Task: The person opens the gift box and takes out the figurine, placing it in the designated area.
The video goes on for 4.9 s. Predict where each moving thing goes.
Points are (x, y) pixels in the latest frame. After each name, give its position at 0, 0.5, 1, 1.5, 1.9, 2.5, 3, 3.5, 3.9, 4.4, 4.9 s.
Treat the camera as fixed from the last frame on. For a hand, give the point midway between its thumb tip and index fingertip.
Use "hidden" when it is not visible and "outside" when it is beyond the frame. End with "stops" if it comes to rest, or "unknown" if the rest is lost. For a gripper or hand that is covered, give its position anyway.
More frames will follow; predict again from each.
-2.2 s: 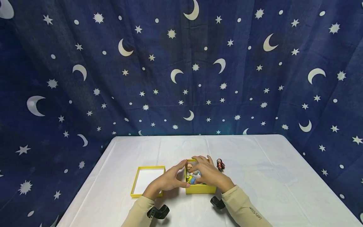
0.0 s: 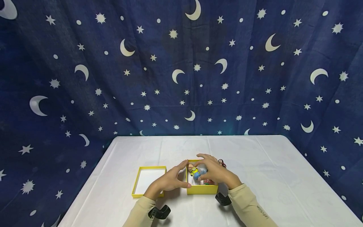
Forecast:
yellow and blue Minion figurine: (196, 173) (202, 160) (208, 154) (214, 152) (220, 150) (226, 150) (229, 153) (230, 157) (231, 159) (232, 163) (233, 163)
right hand: (197, 174) (203, 162) (209, 154) (215, 153) (221, 151) (228, 150) (231, 153) (232, 157) (233, 160) (234, 164) (235, 164)

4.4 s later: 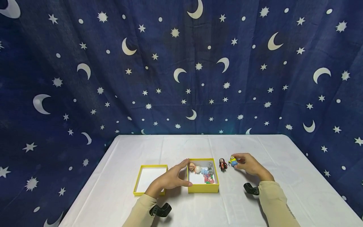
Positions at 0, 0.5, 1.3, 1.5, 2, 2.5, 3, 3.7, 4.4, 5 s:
right hand: (235, 163) (236, 163) (236, 159) (236, 157) (230, 154) (223, 154) (214, 156) (203, 164) (197, 169) (195, 169)

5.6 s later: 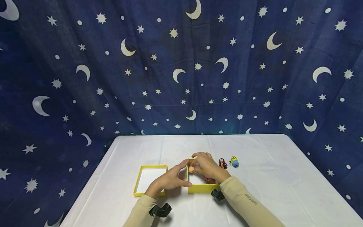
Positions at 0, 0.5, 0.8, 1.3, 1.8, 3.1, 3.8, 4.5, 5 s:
peach round-headed figurine: (192, 169) (192, 169) (193, 167) (198, 160) (204, 153) (217, 149) (222, 143) (232, 143) (234, 145)
right hand: (193, 171) (191, 170) (192, 167) (199, 160) (205, 154) (217, 144) (221, 142) (231, 144) (234, 147)

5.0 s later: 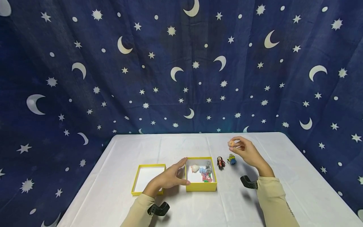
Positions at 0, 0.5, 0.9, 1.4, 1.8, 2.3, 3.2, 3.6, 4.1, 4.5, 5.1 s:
peach round-headed figurine: (232, 144) (233, 145) (239, 148) (243, 150) (244, 152) (243, 157) (243, 160) stops
right hand: (231, 145) (233, 147) (239, 149) (243, 150) (244, 153) (243, 157) (245, 161) (245, 160) (247, 156) (244, 153) (236, 151)

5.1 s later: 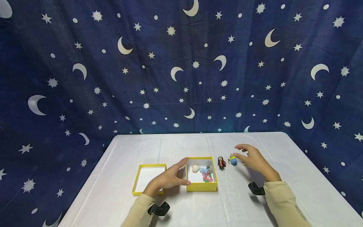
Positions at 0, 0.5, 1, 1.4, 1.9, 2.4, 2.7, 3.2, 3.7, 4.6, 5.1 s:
right hand: (236, 151) (226, 155) (216, 159) (211, 162) (204, 169) (205, 172) (205, 171) (205, 171) (205, 172) (203, 173) (203, 168)

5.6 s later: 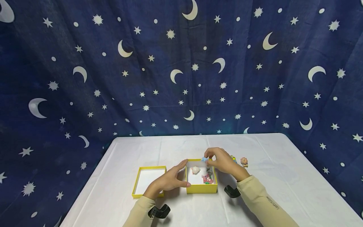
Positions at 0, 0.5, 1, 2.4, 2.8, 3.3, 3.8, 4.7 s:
small light blue figurine: (205, 160) (208, 157) (211, 156) (222, 146) (224, 147) (228, 145) (229, 145) (232, 143)
right hand: (206, 162) (209, 159) (213, 156) (226, 146) (227, 148) (232, 147) (232, 146) (232, 144)

